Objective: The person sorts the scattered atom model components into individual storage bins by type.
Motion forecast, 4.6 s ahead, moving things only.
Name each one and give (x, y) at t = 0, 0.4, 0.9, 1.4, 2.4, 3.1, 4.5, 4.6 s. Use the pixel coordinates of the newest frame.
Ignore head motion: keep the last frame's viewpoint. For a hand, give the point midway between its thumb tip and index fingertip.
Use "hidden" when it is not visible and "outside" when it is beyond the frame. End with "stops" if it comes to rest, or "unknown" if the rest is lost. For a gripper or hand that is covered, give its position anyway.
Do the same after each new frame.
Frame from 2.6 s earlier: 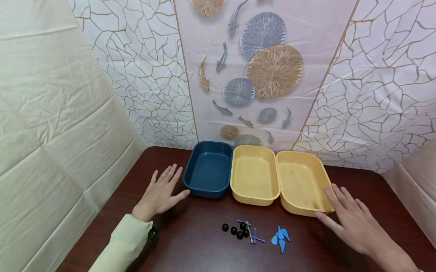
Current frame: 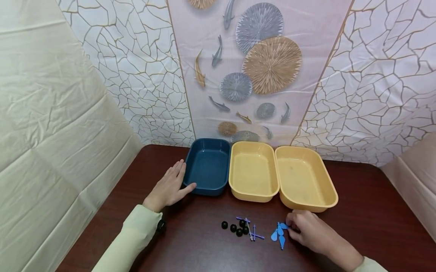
blue teardrop-shaped piece: (284, 226) (284, 225) (284, 223) (281, 215) (249, 182) (223, 171) (213, 181) (213, 181)
right hand: (292, 227) (293, 226) (294, 224) (292, 217) (258, 183) (232, 173) (245, 177) (254, 182)

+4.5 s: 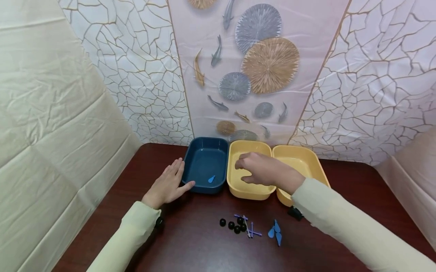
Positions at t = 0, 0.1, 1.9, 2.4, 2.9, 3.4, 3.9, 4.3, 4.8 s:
blue teardrop-shaped piece: (277, 227) (277, 227) (277, 227) (278, 229) (281, 228) (277, 219) (267, 205) (257, 196) (240, 184)
right hand: (243, 175) (252, 179) (280, 224) (284, 226) (288, 223) (286, 216) (277, 202) (265, 196) (250, 183)

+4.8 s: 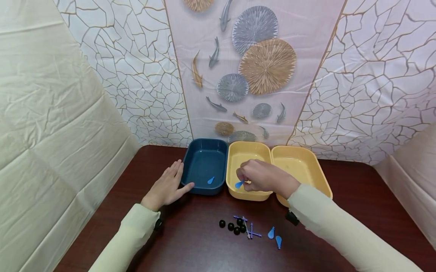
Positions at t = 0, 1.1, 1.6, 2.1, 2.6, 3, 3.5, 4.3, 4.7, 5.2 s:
blue teardrop-shaped piece: (238, 184) (207, 173) (204, 178) stops
blue teardrop-shaped piece: (271, 233) (271, 233) (271, 233) (271, 233) (271, 233) (271, 233) (271, 233) (270, 233) (269, 231) (267, 220)
right hand: (249, 183) (215, 174) (215, 170) (237, 174) (261, 192) (272, 209) (279, 223) (277, 230) (277, 228) (277, 217)

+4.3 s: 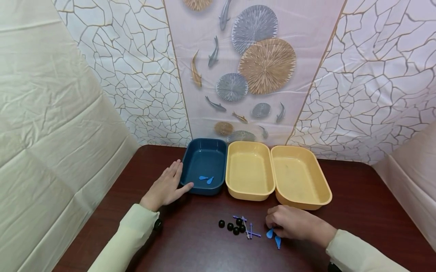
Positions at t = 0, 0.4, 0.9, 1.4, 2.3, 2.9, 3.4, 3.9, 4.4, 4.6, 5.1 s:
blue teardrop-shaped piece: (270, 233) (269, 231) (267, 220) (259, 203) (236, 185) (217, 175) (211, 174) (213, 179) stops
right hand: (277, 230) (276, 228) (276, 217) (269, 201) (245, 183) (227, 174) (219, 172) (226, 168) (246, 179) (256, 188) (272, 208)

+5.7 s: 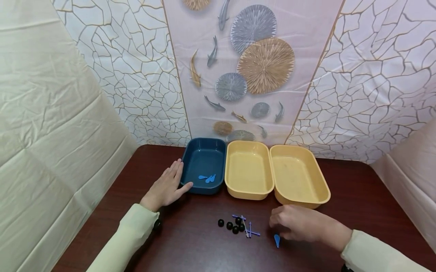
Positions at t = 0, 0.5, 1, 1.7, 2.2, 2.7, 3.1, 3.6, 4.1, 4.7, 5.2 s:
blue teardrop-shaped piece: (277, 240) (277, 240) (274, 239) (265, 228) (256, 211) (242, 191) (227, 181) (217, 174) (209, 171) (209, 185) (209, 185)
right hand: (280, 231) (282, 238) (280, 239) (275, 227) (267, 210) (251, 192) (239, 182) (228, 175) (218, 173) (223, 173) (237, 187)

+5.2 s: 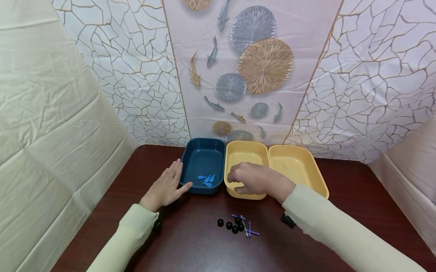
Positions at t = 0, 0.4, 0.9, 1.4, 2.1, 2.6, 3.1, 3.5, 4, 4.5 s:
thin purple stick: (238, 217) (238, 217) (238, 217) (238, 217) (239, 216) (243, 213) (248, 200) (250, 185) (246, 171) (242, 177)
right hand: (237, 187) (246, 200) (257, 217) (252, 218) (250, 217) (255, 215) (261, 202) (261, 188) (255, 173) (253, 170)

